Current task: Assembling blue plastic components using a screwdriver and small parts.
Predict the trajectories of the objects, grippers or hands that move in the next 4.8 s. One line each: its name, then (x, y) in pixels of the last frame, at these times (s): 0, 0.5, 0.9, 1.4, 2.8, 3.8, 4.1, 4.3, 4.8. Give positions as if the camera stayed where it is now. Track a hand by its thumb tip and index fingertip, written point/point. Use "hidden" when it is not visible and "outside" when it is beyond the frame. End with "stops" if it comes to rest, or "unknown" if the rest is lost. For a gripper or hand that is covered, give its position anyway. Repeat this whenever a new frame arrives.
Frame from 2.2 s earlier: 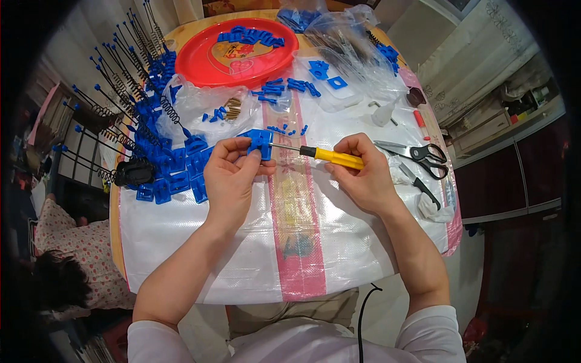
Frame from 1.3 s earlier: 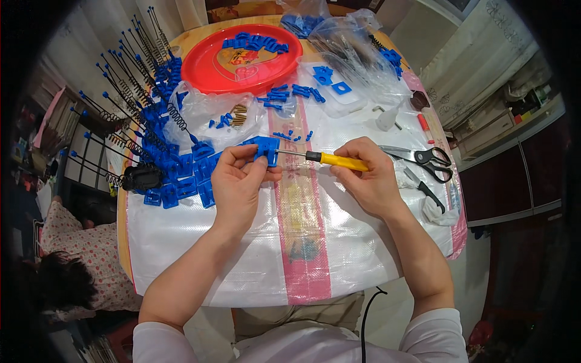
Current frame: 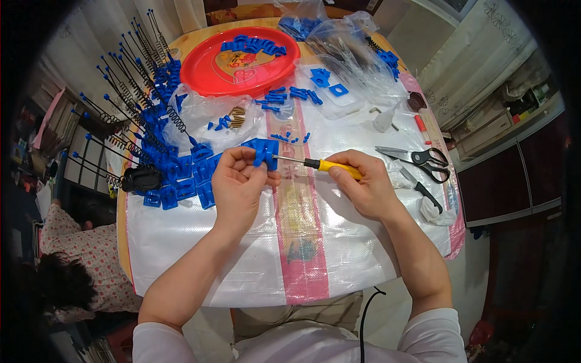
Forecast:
blue plastic hinged bracket: (266, 153) (269, 154) (271, 157) (271, 162) (274, 167) (270, 166) stops
left hand: (264, 163)/(256, 151) (269, 165)/(259, 139) (275, 165)/(265, 136) (277, 169)/(277, 147) (279, 173)/(283, 155) (278, 171)/(279, 150) (280, 172)/(282, 154) (278, 171)/(283, 156) (277, 171)/(278, 153)
right hand: (332, 171)/(331, 166) (329, 176)/(334, 164) (335, 170)/(338, 158) (334, 174)/(337, 162) (333, 178)/(335, 173) (328, 186)/(333, 172) stops

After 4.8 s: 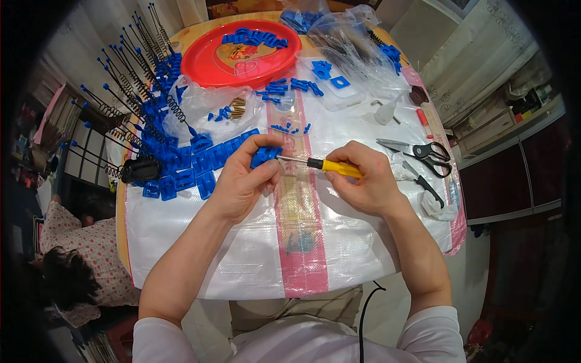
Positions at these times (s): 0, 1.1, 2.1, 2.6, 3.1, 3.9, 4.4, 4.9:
yellow-handled screwdriver: (326, 165) (326, 169) (325, 175) (324, 176) (323, 176) (323, 177) (324, 175) (324, 171)
left hand: (276, 161)/(278, 143) (283, 171)/(280, 150) (286, 175)/(284, 158) (284, 176)/(282, 162) (283, 176)/(282, 164) (284, 177)/(283, 165) (287, 174)/(285, 162) (285, 172)/(283, 160)
right hand: (330, 174)/(333, 161) (328, 179)/(330, 163) (323, 185)/(328, 173) (319, 186)/(326, 177) (320, 185)/(323, 180) (321, 183)/(322, 182) (326, 183)/(324, 176) (327, 178)/(323, 162)

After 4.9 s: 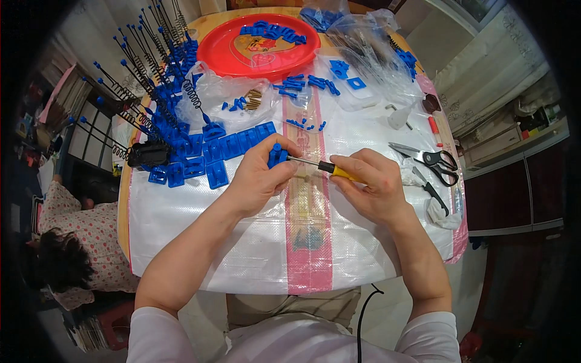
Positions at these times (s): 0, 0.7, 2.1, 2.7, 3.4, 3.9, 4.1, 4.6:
yellow-handled screwdriver: (337, 169) (338, 168) (333, 153) stops
blue plastic hinged bracket: (278, 156) (280, 158) hidden (270, 147) stops
right hand: (339, 177)/(337, 160) (341, 177)/(343, 163) (351, 161)/(354, 149) (353, 155)/(351, 143) (355, 154)/(357, 143) (355, 155)/(353, 150) (352, 159)/(354, 146) (353, 155)/(351, 155)

